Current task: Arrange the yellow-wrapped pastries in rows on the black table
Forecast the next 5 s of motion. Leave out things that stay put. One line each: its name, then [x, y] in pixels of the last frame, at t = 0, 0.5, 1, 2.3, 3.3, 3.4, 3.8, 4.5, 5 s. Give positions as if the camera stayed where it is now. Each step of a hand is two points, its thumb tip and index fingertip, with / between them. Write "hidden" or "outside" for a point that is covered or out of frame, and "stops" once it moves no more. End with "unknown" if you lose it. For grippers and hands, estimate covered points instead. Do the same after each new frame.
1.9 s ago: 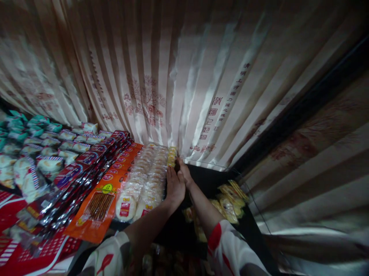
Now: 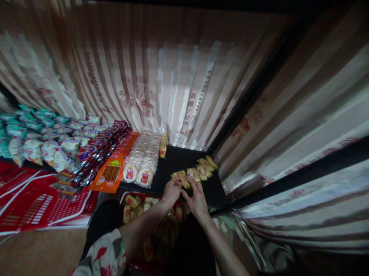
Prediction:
yellow-wrapped pastry: [183, 179] [182, 175] [174, 168] [163, 152] [163, 155] [163, 155] [163, 155] hidden hidden
yellow-wrapped pastry: hidden hidden hidden [175, 176] [175, 175] [175, 173] [171, 166] [164, 158] [162, 157]
right hand: [184, 189]/[185, 179] [189, 176]/[187, 174] [176, 167]/[176, 166] [166, 156]/[167, 153] [178, 174]/[174, 170] [177, 174]/[172, 169] [172, 167]/[170, 166] [164, 159]/[165, 159] [163, 159]/[164, 153]

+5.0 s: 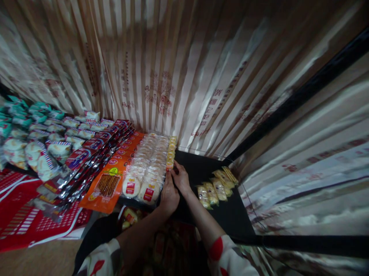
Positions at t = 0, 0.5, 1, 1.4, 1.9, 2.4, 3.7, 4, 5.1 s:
yellow-wrapped pastry: [204, 196] [204, 196] [204, 196] [203, 209] [189, 205] [179, 192] [169, 175] stops
yellow-wrapped pastry: [212, 192] [212, 192] [212, 192] [212, 192] [212, 192] [212, 192] [212, 192] [210, 194] [186, 210]
left hand: [172, 190]/[172, 173] [173, 191]/[173, 175] [187, 207]/[189, 194] [189, 214]/[192, 199] [184, 206]/[184, 196] [175, 196]/[172, 183] [171, 198]/[170, 179] [175, 202]/[173, 183] [175, 206]/[179, 192]
right hand: [171, 169]/[172, 161] [175, 174]/[176, 166] [203, 207]/[200, 199] [207, 211]/[202, 211] [194, 201]/[192, 200] [181, 197]/[181, 192] [181, 182]/[180, 176] [205, 197]/[202, 190] [191, 203]/[187, 200]

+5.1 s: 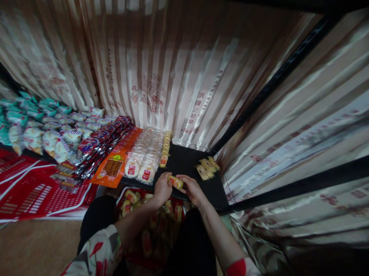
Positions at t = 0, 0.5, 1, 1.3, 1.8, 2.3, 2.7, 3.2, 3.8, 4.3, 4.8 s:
yellow-wrapped pastry: [176, 182] [171, 177] [164, 166] [163, 165] [161, 166] [161, 166] [161, 166] [161, 166] [161, 166] hidden hidden
yellow-wrapped pastry: [202, 172] [202, 172] [202, 172] [202, 172] [202, 172] [200, 179] [190, 189] [171, 182] [165, 169] [162, 168] [161, 168]
left hand: [168, 182]/[171, 173] [166, 183]/[167, 180] [163, 187]/[165, 173] [163, 184]/[164, 171] [162, 185]/[164, 174] [173, 202]/[175, 190] [174, 208]/[177, 193] [166, 186]/[168, 182] [165, 191]/[166, 174] [162, 187]/[164, 173] [162, 186]/[163, 172]
right hand: [180, 178]/[177, 177] [172, 178]/[172, 176] [166, 167]/[167, 162] [165, 167]/[166, 160] [170, 171]/[172, 165] [202, 183]/[202, 175] [192, 192]/[188, 186] [172, 185]/[171, 179] [166, 173]/[166, 170] [164, 171]/[165, 164] [163, 171]/[165, 164]

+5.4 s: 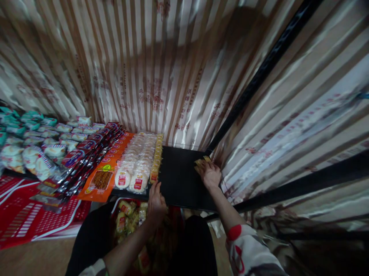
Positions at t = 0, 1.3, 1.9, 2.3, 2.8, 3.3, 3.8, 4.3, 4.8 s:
yellow-wrapped pastry: [201, 166] [153, 188] [151, 180] [150, 180] [151, 181] [150, 182] [150, 182] hidden hidden
yellow-wrapped pastry: hidden [199, 173] [199, 173] [199, 173] [197, 171] [180, 184] [154, 196] [152, 189] [149, 184]
left hand: [159, 196]/[161, 182] [150, 197]/[149, 187] [152, 200]/[153, 184] [152, 198]/[154, 184] [152, 198]/[153, 185] [151, 201]/[152, 186] [152, 201]/[153, 189] [148, 202]/[147, 189] [150, 193]/[151, 190]
right hand: [201, 168]/[202, 162] [155, 188]/[157, 185] [155, 183]/[155, 176] [155, 182]/[155, 176] [193, 176]/[194, 169] [184, 189]/[182, 182] [158, 192]/[158, 188] [155, 188]/[156, 183] [153, 184]/[155, 179]

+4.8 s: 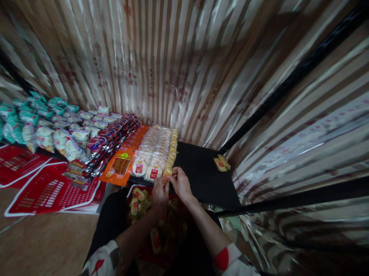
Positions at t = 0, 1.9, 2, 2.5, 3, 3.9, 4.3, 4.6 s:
left hand: [166, 183]/[167, 181] [169, 177]/[171, 179] [169, 177]/[170, 179] [169, 177]/[170, 178] [170, 176]/[171, 177] [168, 178]/[170, 179] [169, 182]/[171, 183] [169, 203]/[170, 204]
right hand: [170, 176]/[171, 171] [182, 148]/[177, 144] stops

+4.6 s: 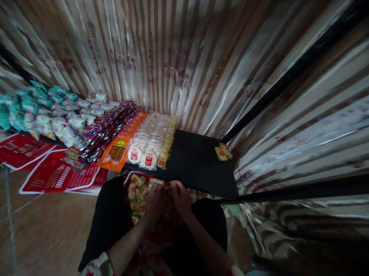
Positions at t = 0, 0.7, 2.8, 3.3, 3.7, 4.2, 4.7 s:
yellow-wrapped pastry: hidden [160, 196] hidden [180, 125] stops
yellow-wrapped pastry: [226, 151] [226, 151] [226, 151] [226, 151] [225, 148] [197, 158] [195, 167]
left hand: [162, 189]/[164, 190] [156, 203]/[158, 194] unknown
right hand: [173, 185]/[169, 184] [163, 202]/[163, 195] unknown

